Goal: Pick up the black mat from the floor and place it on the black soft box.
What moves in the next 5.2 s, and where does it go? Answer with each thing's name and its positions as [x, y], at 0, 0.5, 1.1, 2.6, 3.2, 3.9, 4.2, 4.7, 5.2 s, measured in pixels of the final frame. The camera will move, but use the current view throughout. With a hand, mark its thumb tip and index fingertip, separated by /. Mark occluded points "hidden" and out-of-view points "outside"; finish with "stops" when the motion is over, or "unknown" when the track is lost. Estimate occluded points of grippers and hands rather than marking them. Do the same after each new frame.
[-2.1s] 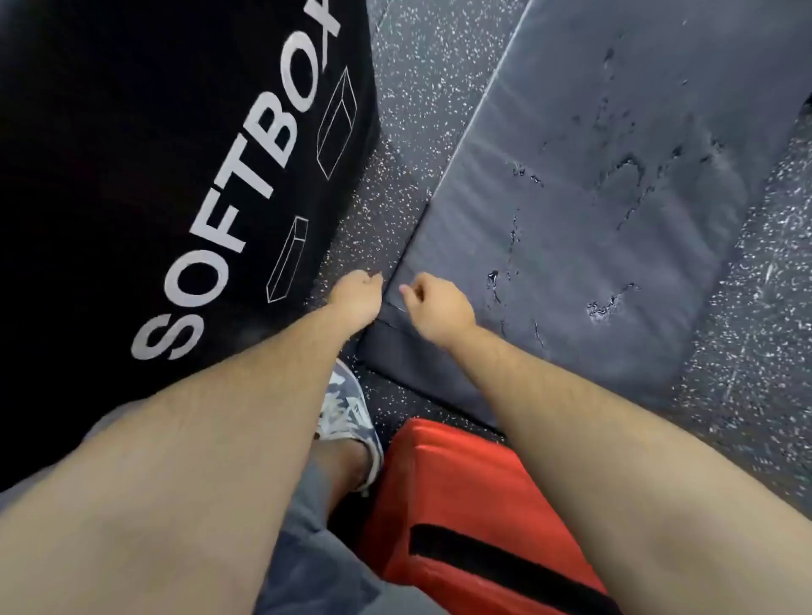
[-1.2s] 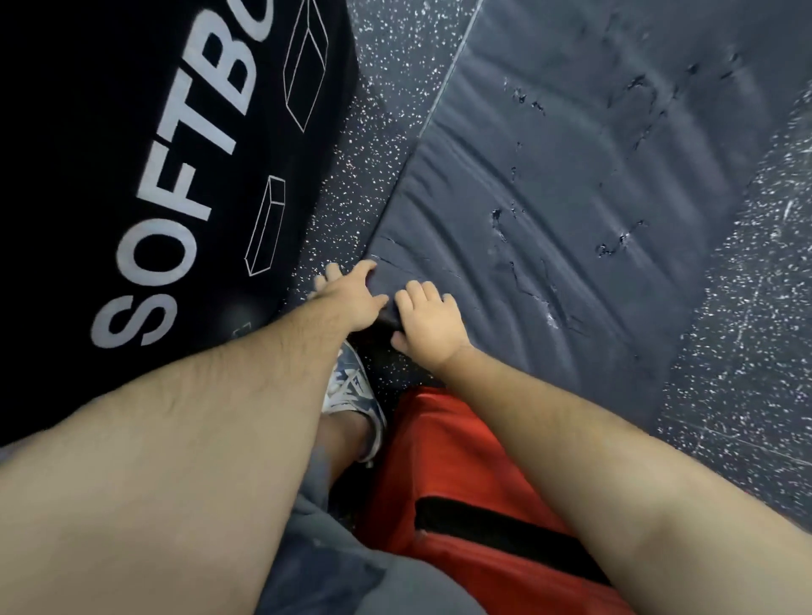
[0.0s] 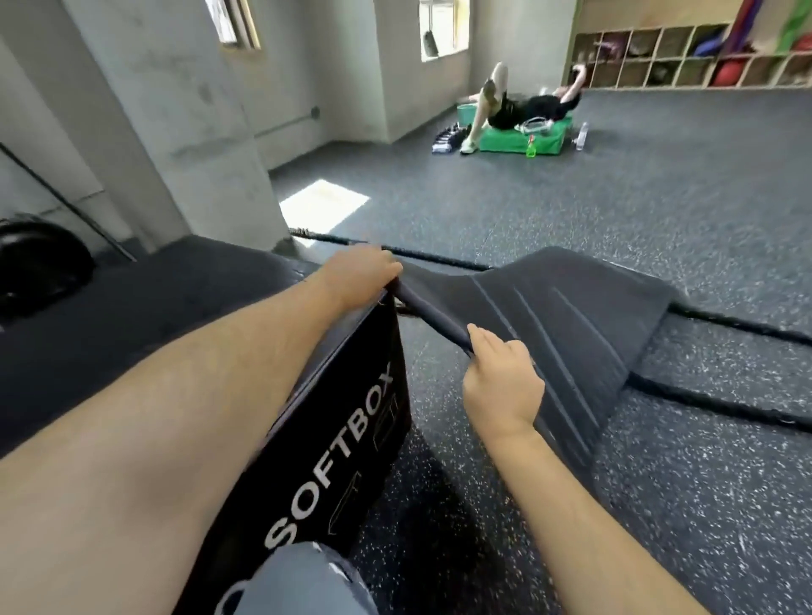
black mat: [558, 330] [361, 253] [152, 351] outside outside outside outside outside outside
left hand: [376, 272]/[385, 274] [28, 230]/[58, 221] outside unknown
right hand: [484, 369]/[473, 333] [222, 297]/[192, 265] outside unknown

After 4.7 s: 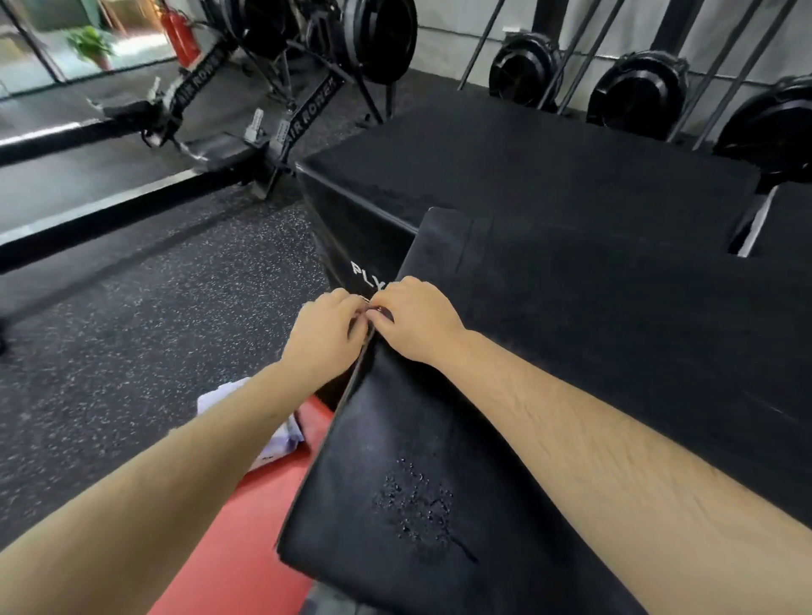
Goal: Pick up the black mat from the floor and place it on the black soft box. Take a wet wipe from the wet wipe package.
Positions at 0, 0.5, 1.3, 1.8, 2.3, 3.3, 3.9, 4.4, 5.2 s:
black mat: [596, 380] [518, 329] stops
left hand: [362, 317]/[359, 319] [214, 425]/[213, 428] [238, 428]/[219, 430] [188, 432]/[189, 421] [192, 439]/[193, 431] [189, 443]/[190, 435] [189, 444]/[191, 430] [184, 447]/[190, 429] [184, 446]/[184, 435]
right hand: [371, 308]/[377, 315] [266, 404]/[256, 411] [245, 417]/[230, 429] [222, 425]/[217, 434] [210, 428]/[213, 427] [198, 431]/[210, 419] [202, 426]/[223, 421] [206, 423]/[213, 421] [208, 383]/[209, 383]

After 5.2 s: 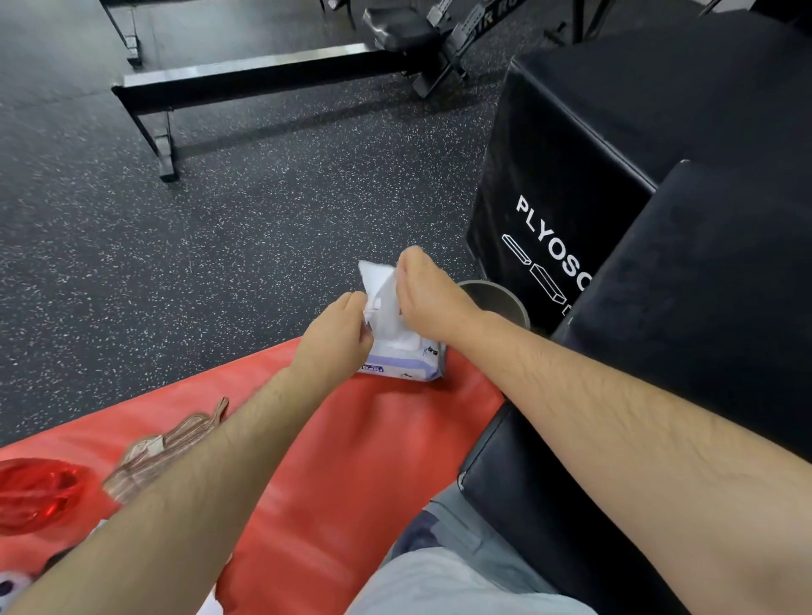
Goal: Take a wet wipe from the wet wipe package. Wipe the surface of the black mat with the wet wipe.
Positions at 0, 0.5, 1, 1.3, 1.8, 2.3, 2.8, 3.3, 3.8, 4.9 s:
black mat: [710, 342] [710, 342] [710, 342] [710, 342] [710, 342] [710, 342] [710, 342] [710, 342] [710, 342] outside
white wet wipe: [384, 294] [405, 251] [481, 239] [591, 215] outside outside outside outside [804, 257] [678, 169]
left hand: [361, 325]/[362, 315] [420, 251]/[414, 259] [477, 230]/[490, 225] [595, 196]/[620, 183] outside outside outside outside [770, 242]/[800, 238] [670, 187]/[669, 176]
right hand: [405, 276]/[404, 276] [427, 237]/[430, 243] [479, 234]/[477, 220] [632, 200]/[613, 185] outside outside outside outside [801, 247]/[782, 240] [700, 179]/[689, 182]

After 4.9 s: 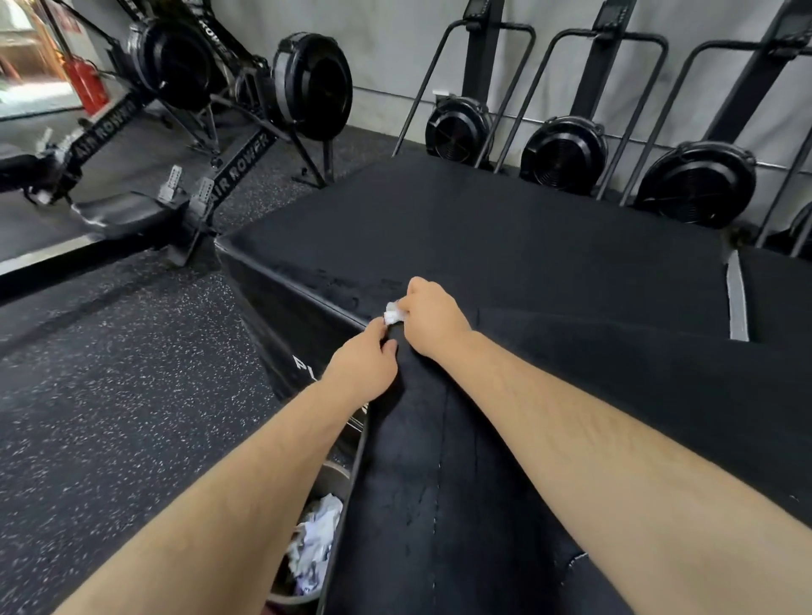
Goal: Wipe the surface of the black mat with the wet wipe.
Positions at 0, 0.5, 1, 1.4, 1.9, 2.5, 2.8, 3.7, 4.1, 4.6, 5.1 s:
black mat: [647, 457] [650, 461] [653, 465] [642, 464] [630, 458] [645, 481] [643, 477] [650, 518] [657, 518] [660, 535] [672, 542]
white wet wipe: [393, 313] [395, 314] [438, 302] [407, 310] [393, 342] [405, 339] [424, 354] [404, 404] [383, 401] [400, 426] [392, 459]
right hand: [414, 317]/[408, 320] [415, 316]/[409, 324] [454, 308]/[451, 312] [428, 312]/[422, 330] [402, 339]/[396, 353] [424, 338]/[416, 350] [446, 359]/[430, 370] [422, 411]/[402, 417] [399, 399]/[385, 414] [423, 427]/[400, 429] [412, 460]/[388, 467]

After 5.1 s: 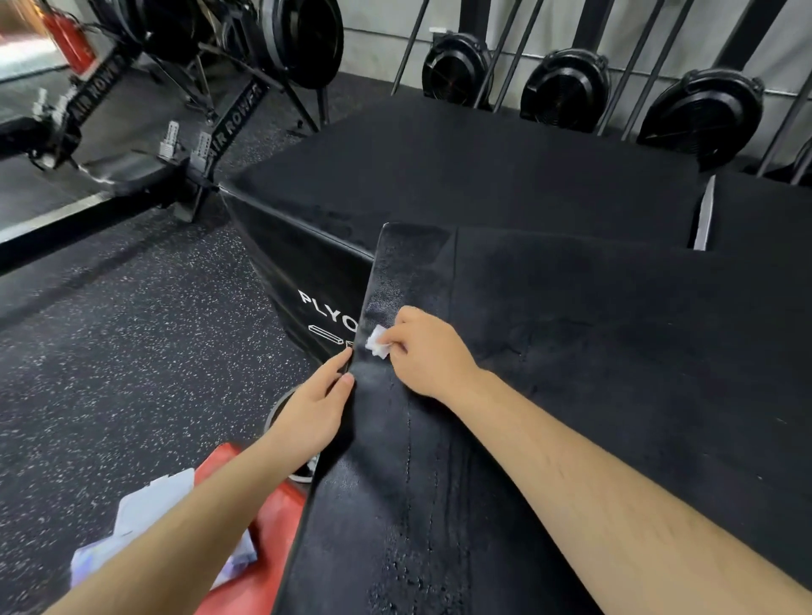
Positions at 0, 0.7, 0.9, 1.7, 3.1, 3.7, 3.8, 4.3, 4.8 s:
black mat: [609, 406] [597, 420] [600, 428] [615, 434] [614, 449] [611, 454] [617, 450] [603, 448] [572, 443]
white wet wipe: [378, 341] [358, 364] [365, 336] [381, 387] [364, 435] [349, 456] [351, 430] [339, 437] [355, 464]
left hand: [349, 373]/[350, 348] [338, 404]/[340, 376] [338, 409]/[342, 381] [345, 408]/[346, 382] [330, 438]/[343, 408] [329, 439]/[339, 408] [330, 438]/[340, 409] [327, 444]/[338, 411] [320, 461]/[330, 426]
right hand: [394, 340]/[375, 348] [369, 365]/[355, 366] [382, 335]/[366, 341] [400, 388]/[389, 394] [378, 437]/[367, 444] [359, 459]/[352, 468] [365, 430]/[353, 438] [347, 437]/[325, 440] [364, 464]/[346, 467]

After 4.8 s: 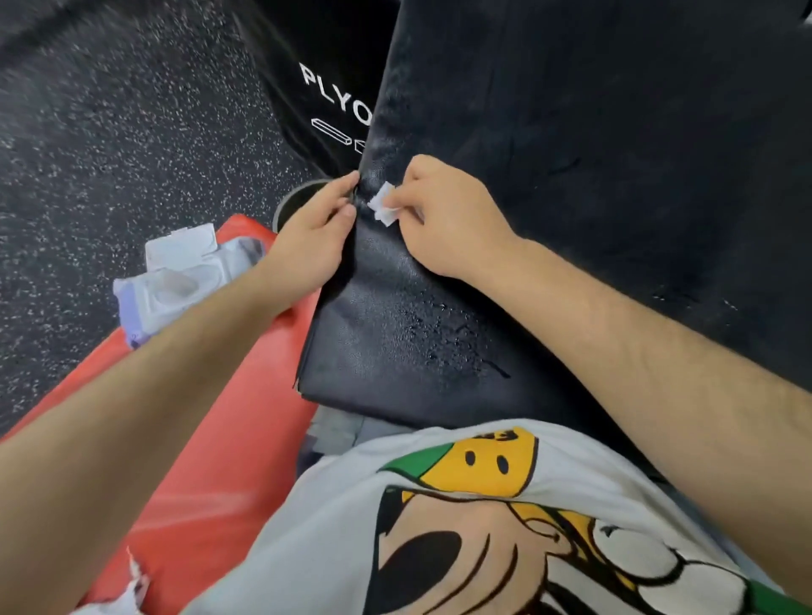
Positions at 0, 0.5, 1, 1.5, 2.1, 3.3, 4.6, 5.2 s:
black mat: [609, 203] [618, 201] [618, 212] [622, 206] [623, 208] [623, 231] [670, 241] [651, 235]
white wet wipe: [384, 204] [383, 226] [355, 231] [369, 214] [364, 256] [316, 384] [450, 325] [459, 247]
left hand: [345, 210]/[353, 180] [344, 229]/[356, 197] [336, 244]/[351, 209] [338, 239]/[350, 202] [337, 241]/[351, 203] [329, 298]/[351, 255] [393, 288]/[424, 272] [380, 257]/[414, 246]
right hand: [395, 203]/[375, 209] [400, 222]/[379, 227] [368, 228]/[347, 236] [384, 209]/[357, 214] [380, 255]/[366, 267] [347, 381]/[336, 396] [472, 341]/[452, 341] [481, 261]/[456, 258]

